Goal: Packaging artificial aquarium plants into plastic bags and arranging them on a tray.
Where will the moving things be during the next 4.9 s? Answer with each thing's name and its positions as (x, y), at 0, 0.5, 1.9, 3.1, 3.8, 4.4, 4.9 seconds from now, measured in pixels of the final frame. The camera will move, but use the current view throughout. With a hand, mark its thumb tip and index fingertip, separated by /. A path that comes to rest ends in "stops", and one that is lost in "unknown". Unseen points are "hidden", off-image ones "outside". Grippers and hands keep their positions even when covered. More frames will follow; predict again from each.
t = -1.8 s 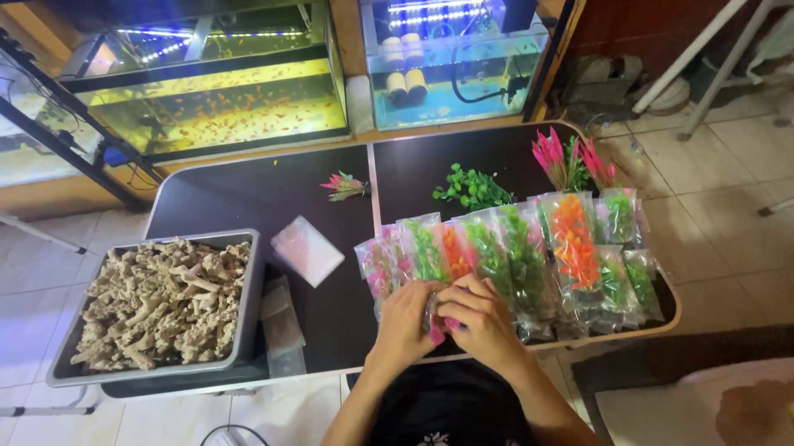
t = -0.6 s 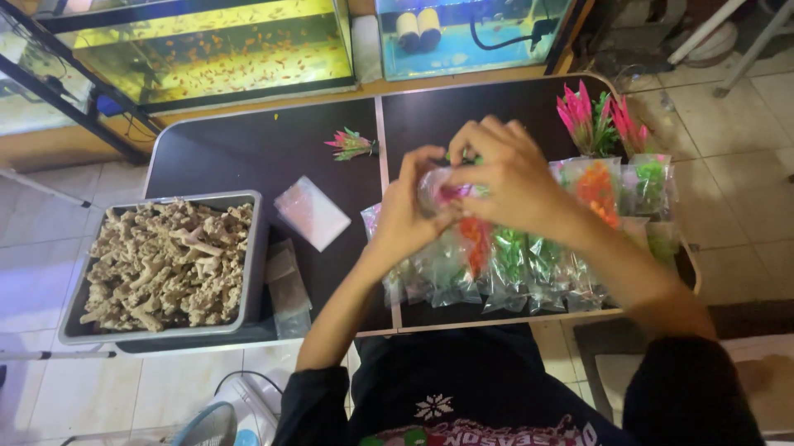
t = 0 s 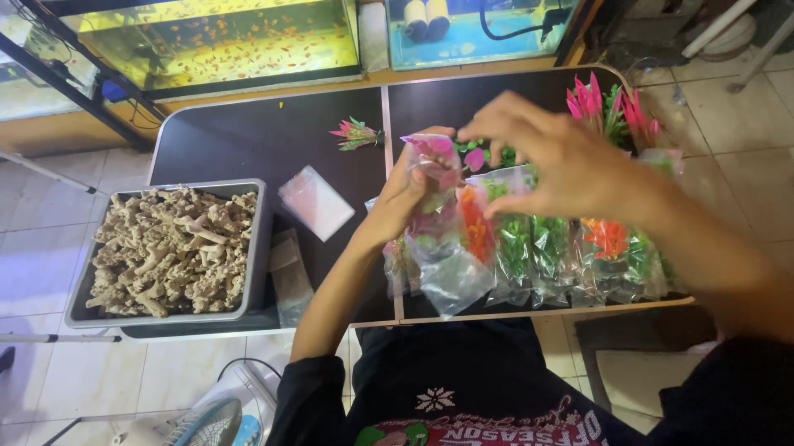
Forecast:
pink round-leaf artificial plant: (435, 188) (458, 205) (460, 221) (476, 235) (562, 226) (481, 279) (462, 280)
clear plastic bag: (443, 229) (445, 261) (456, 245) (477, 247) (589, 192) (483, 268) (469, 263)
left hand: (422, 170)/(452, 134) (491, 239)/(495, 175) (484, 251)/(474, 163) (493, 301)/(450, 197) (432, 265)/(414, 210) (487, 265)/(479, 259) (474, 268)/(450, 252)
right hand: (494, 217)/(458, 137) (488, 195)/(486, 187) (494, 235)/(492, 231) (510, 229)/(484, 203) (688, 166)/(664, 163) (524, 256)/(514, 242) (505, 263)/(504, 240)

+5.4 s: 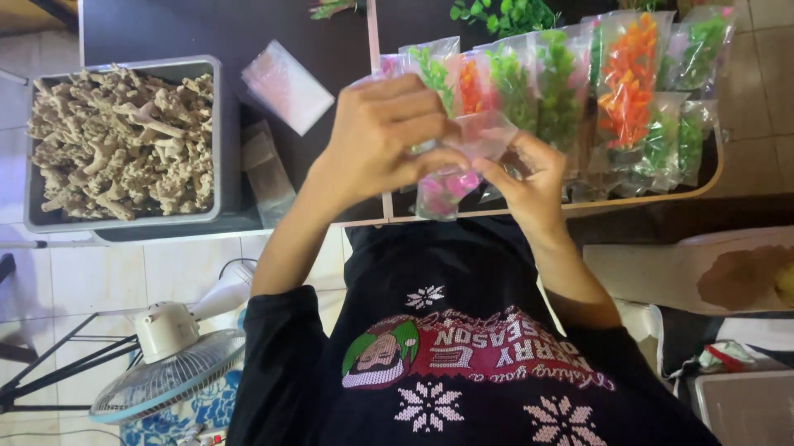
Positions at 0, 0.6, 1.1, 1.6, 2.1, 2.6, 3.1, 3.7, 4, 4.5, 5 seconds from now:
pink round-leaf artificial plant: (450, 186) (453, 188) (460, 183) (458, 181) (462, 150) (456, 190) (465, 197) (462, 185) (458, 184) (461, 196) (448, 212)
clear plastic bag: (464, 161) (455, 167) (464, 168) (462, 167) (467, 133) (457, 163) (471, 167) (460, 166) (458, 187) (464, 200) (448, 212)
left hand: (475, 167)/(451, 145) (436, 155)/(437, 144) (446, 139)/(452, 130) (445, 137)/(433, 111) (435, 123)/(430, 123) (431, 180)/(423, 156) (444, 180)/(429, 147) (448, 177)/(438, 160) (458, 211)/(447, 166) (458, 225)/(457, 180) (457, 237)/(463, 195)
right hand: (474, 161)/(483, 139) (489, 151)/(489, 141) (512, 133)/(491, 135) (472, 159)/(482, 138) (498, 131)/(501, 114) (483, 165)/(493, 151) (498, 167)/(523, 166) (470, 190)/(488, 161) (458, 200)/(485, 172) (481, 189)/(469, 179) (469, 208)/(484, 143)

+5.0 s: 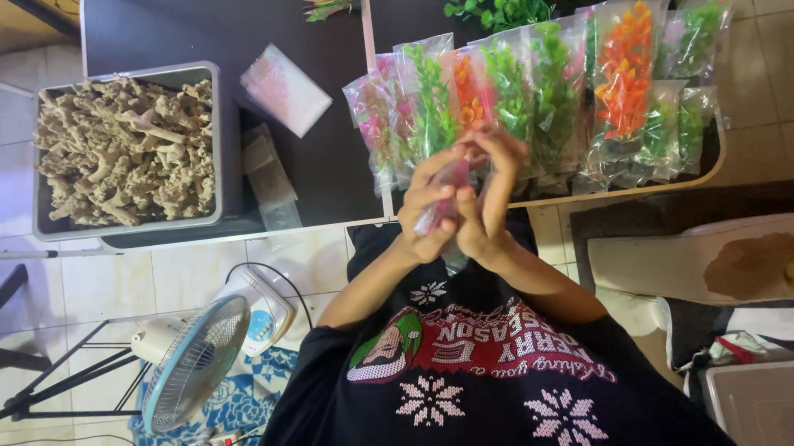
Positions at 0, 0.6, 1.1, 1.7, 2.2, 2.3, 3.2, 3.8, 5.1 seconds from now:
pink round-leaf artificial plant: (442, 204) (422, 201) (425, 200) (553, 85) (562, 75) (562, 75) (560, 65) stops
clear plastic bag: (442, 204) (420, 201) (425, 200) (550, 93) (561, 85) (561, 84) (560, 76) stops
left hand: (451, 229)/(455, 187) (426, 243)/(413, 179) (450, 249)/(404, 176) (540, 53)/(567, 17) (546, 40)/outside (546, 43)/outside (555, 134)/(561, 83) (411, 85)/(400, 52) (266, 65)/(238, 45)
right hand: (463, 200)/(476, 134) (426, 275)/(418, 211) (433, 276)/(419, 218) (578, 91)/(606, 49) (577, 57)/(586, 41) (577, 48)/(586, 37) (553, 54)/(562, 19) (557, 62)/(579, 13) (459, 186)/(463, 136)

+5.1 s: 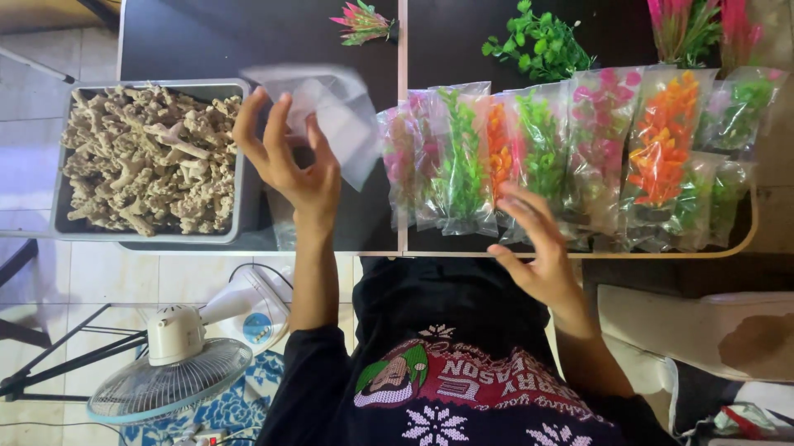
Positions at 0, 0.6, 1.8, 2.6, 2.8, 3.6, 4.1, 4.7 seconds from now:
clear plastic bag: (320, 111) (371, 130) (398, 108) (392, 82) (393, 81) (384, 80) (381, 83) (378, 88)
green round-leaf artificial plant: (536, 46) (536, 46) (536, 46) (540, 43) (534, 45) outside (557, 44) (582, 68)
left hand: (308, 114)/(285, 98) (356, 160)/(329, 122) (418, 132)/(414, 86) (390, 93)/(406, 87) (391, 92)/(406, 84) (377, 92)/(393, 89) (374, 94)/(385, 95) (384, 95)/(387, 95)
right hand: (485, 246)/(496, 199) (451, 250)/(423, 200) (433, 82)/(430, 91) (549, 83)/(576, 36) (547, 70)/(557, 33) outside outside/(544, 12) (557, 60)/(570, 48)

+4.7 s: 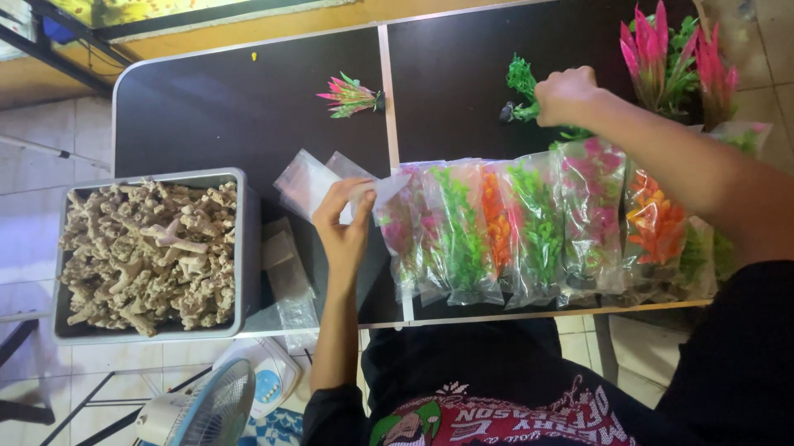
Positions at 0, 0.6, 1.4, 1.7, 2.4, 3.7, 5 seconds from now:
clear plastic bag: (366, 185) (368, 191) (363, 227) (363, 235) (360, 253) (377, 249) (378, 250)
green round-leaf artificial plant: (564, 124) (487, 127) (445, 190) (447, 213) (433, 234) (444, 216) (432, 231)
left hand: (372, 191)/(375, 190) (381, 192)/(369, 191) (372, 224)/(376, 218) (390, 231)/(388, 218) (420, 238)/(407, 216) (413, 241)/(400, 211) (412, 233)/(406, 217)
right hand: (539, 119)/(551, 105) (477, 145)/(470, 128) (438, 189)/(433, 200) (442, 224)/(439, 222) (434, 259)/(423, 206) (477, 187)/(456, 187) (467, 216)/(417, 198)

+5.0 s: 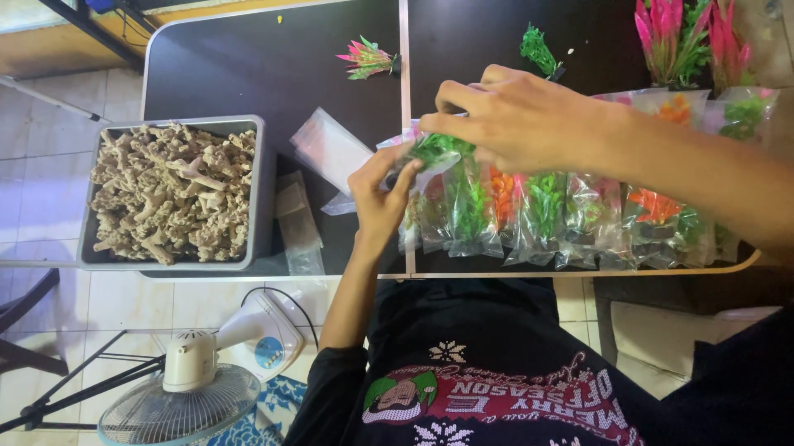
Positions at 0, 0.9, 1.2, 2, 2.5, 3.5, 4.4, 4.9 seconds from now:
clear plastic bag: (387, 177) (397, 180) (396, 181) (402, 180) (406, 179) (412, 176) stops
green round-leaf artificial plant: (439, 149) (436, 156) (431, 151) (431, 154) (429, 162) (425, 158) (421, 155) (419, 166)
right hand: (473, 145)/(426, 123) (450, 175)/(419, 134) (475, 142)/(425, 127) (466, 146)/(435, 130) (451, 150)/(432, 148) (435, 138)/(421, 137) (431, 146)/(422, 141) (435, 153)/(434, 153)

